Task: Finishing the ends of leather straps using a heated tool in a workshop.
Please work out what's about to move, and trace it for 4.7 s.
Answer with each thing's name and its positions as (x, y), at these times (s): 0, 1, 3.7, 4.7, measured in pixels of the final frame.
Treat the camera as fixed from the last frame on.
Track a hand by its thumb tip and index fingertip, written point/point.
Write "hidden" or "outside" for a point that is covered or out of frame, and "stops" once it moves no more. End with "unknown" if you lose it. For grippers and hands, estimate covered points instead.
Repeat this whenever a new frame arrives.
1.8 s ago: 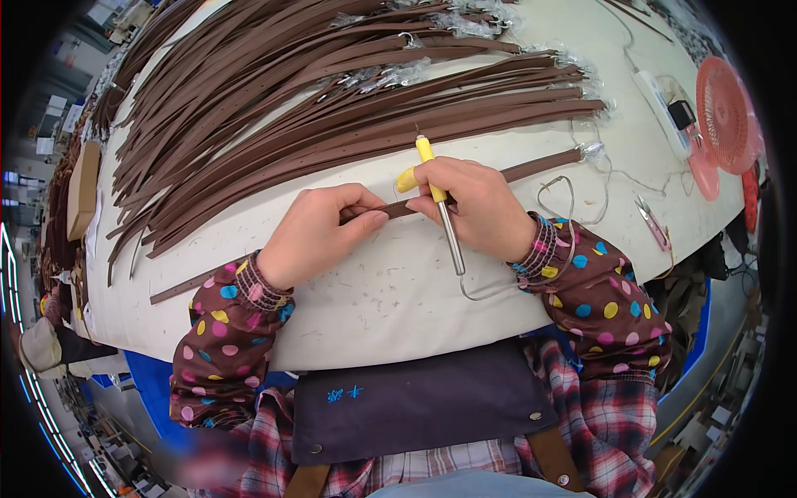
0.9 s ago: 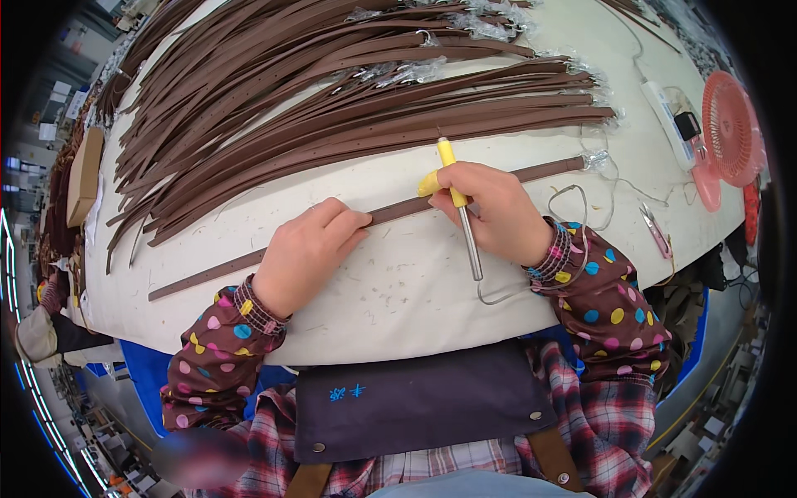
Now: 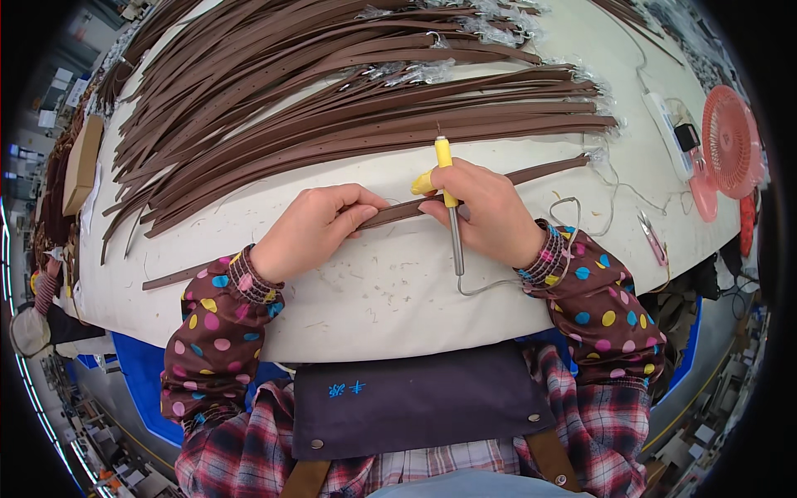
yellow and silver heated pen tool: (451, 203) (456, 200) (456, 171) (465, 204)
single brown leather strap with clasp: (396, 213) (397, 206) (390, 212) (277, 245)
left hand: (372, 210)/(379, 209) (367, 214)/(368, 205) (379, 195)/(369, 200) (411, 219)/(394, 202)
right hand: (426, 208)/(430, 187) (432, 203)/(436, 185) (400, 200)/(429, 184) (443, 210)/(440, 187)

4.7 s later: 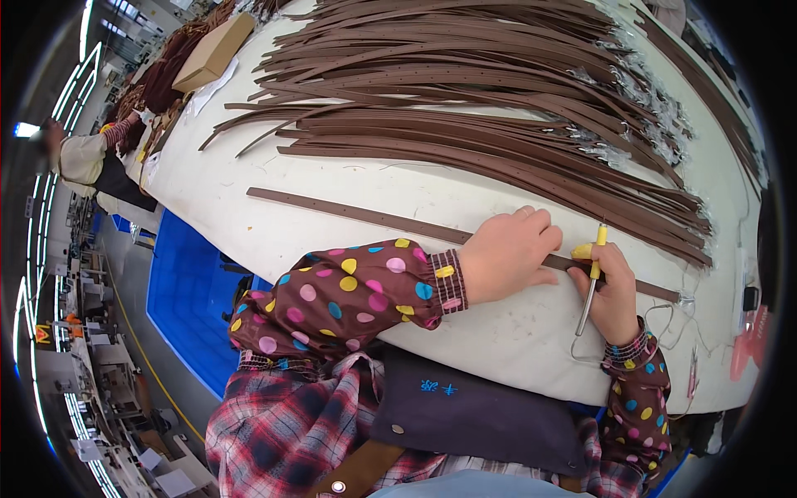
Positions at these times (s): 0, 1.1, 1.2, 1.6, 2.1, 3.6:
yellow and silver heated pen tool: (593, 276) (622, 267) (622, 269) (623, 269) (623, 271) (721, 303)
single brown leather strap with clasp: (463, 238) (515, 257) stops
bundle of brown leather straps: (511, 159) (496, 217) (490, 217) (484, 214) (483, 215) (554, 194)
left hand: (548, 267)/(544, 247) (486, 260)/(504, 217) (438, 221)/(448, 195) (357, 169)/(357, 163) (370, 186)/(373, 176) (483, 218)/(517, 163)
right hand: (573, 273)/(582, 254) (607, 253)/(615, 240) (606, 254)/(614, 241) (606, 253)/(615, 241) (608, 253)/(615, 240) (724, 271)/(726, 262)

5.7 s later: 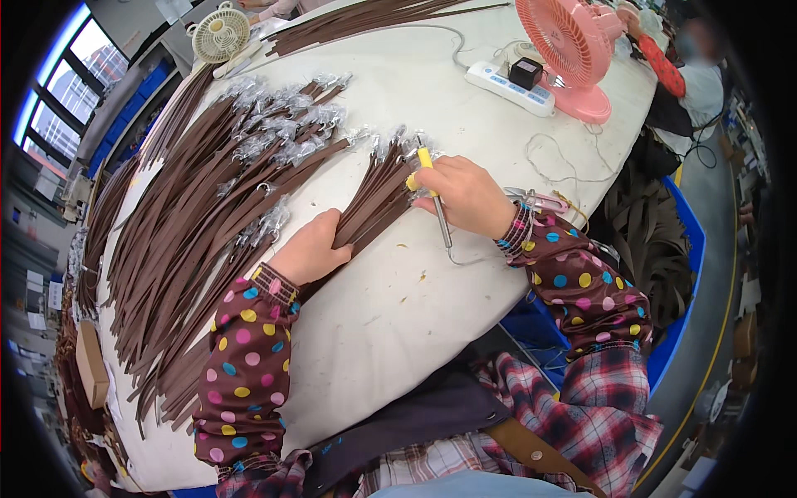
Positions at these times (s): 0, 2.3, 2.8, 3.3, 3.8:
yellow and silver heated pen tool: (436, 195) (435, 135) (469, 140) (363, 101) (244, 62)
bundle of brown leather straps: (349, 234) (307, 306) (302, 308) (195, 267) (154, 154)
left hand: (345, 248)/(336, 225) (155, 405)/(130, 379) (307, 318)/(286, 280) (144, 372)/(129, 363) (106, 203)/(99, 197)
right hand: (417, 201)/(420, 184) (411, 153)/(401, 132) (447, 157)/(433, 134) (344, 131)/(318, 96) (227, 94)/(217, 53)

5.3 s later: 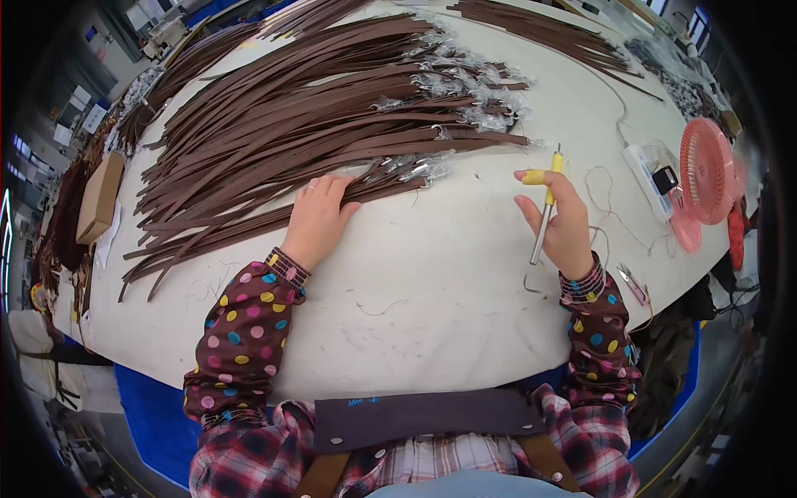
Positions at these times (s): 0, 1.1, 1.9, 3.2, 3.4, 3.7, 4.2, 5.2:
yellow and silver heated pen tool: (548, 205) (547, 200) (557, 193) (495, 149) (505, 137) (502, 149) (500, 161) (414, 195)
bunch of brown leather straps with wrapped clasps: (289, 187) (323, 191) (319, 195) (316, 181) (313, 181) (312, 179) (302, 192) (321, 193)
left hand: (357, 209)/(349, 179) (342, 185)/(348, 159) (305, 200)/(306, 158) (393, 181)/(389, 160) (383, 191)/(385, 165) (389, 196)/(389, 160) (395, 200)/(394, 164) (350, 240)/(339, 160)
right hand: (524, 197)/(535, 175) (523, 191)/(535, 174) (533, 184)/(544, 165) (470, 152)/(485, 128) (488, 131)/(507, 120) (477, 149)/(495, 137) (473, 160)/(487, 145) (399, 195)/(403, 181)

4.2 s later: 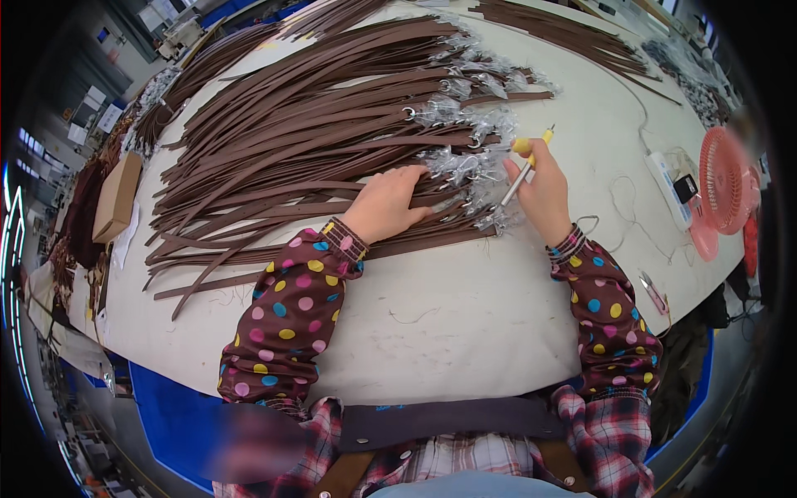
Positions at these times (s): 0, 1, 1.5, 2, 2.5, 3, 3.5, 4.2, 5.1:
yellow and silver heated pen tool: (527, 168) (442, 203) (447, 204) (450, 214) (422, 187) (422, 206) (427, 222) (435, 238) (447, 228)
bunch of brown leather straps with wrapped clasps: (330, 199) (349, 202) (351, 214) (352, 229) (350, 195) (350, 212) (340, 239) (350, 245) (362, 231)
left hand: (422, 206)/(421, 169) (377, 246)/(366, 166) (404, 267)/(397, 197) (366, 266)/(351, 215) (345, 232)/(334, 163) (325, 242)/(318, 202) (338, 186)/(326, 153) (347, 209)/(349, 191) (328, 292)/(315, 222)
right hand: (499, 167)/(513, 152) (427, 202)/(432, 188) (427, 202)/(436, 186) (429, 214)/(444, 201) (409, 182)/(414, 177) (405, 205)/(411, 191) (407, 220)/(414, 205) (416, 239)/(422, 219) (427, 229)/(434, 211)

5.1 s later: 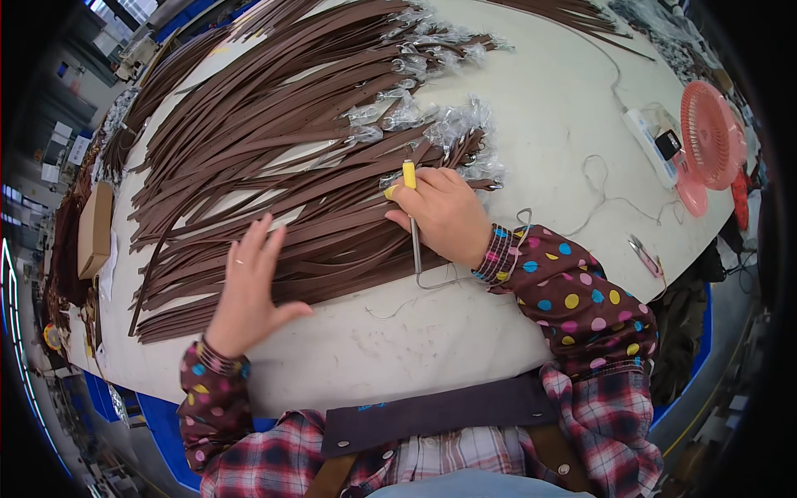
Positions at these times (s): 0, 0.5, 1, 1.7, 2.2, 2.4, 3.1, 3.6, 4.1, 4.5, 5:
yellow and silver heated pen tool: (412, 214) (390, 189) (449, 174) (474, 141) (473, 129) (469, 132) (439, 124) (480, 134) (468, 132) (465, 143) (474, 145)
bunch of brown leather straps with wrapped clasps: (324, 230) (304, 199) (302, 201) (305, 195) (305, 186) (299, 196) (289, 198) (293, 192) (290, 191) (294, 197) (288, 204)
left hand: (302, 297)/(276, 228) (268, 235)/(255, 195) (244, 239)/(243, 226) (334, 253)/(332, 230) (338, 218)/(339, 208) (300, 228)/(303, 220) (294, 226)/(303, 215) (339, 208)/(336, 192) (308, 220)/(305, 205) (388, 201)/(377, 169) (371, 217)/(368, 179)
right hand: (392, 218)/(396, 198) (374, 190)/(373, 173) (425, 179)/(429, 150) (451, 144)/(464, 123) (454, 127)/(467, 114) (443, 136)/(458, 117) (423, 132)/(431, 108) (447, 152)/(466, 116) (443, 140)/(456, 115) (435, 148)/(452, 125) (448, 146)/(458, 130)

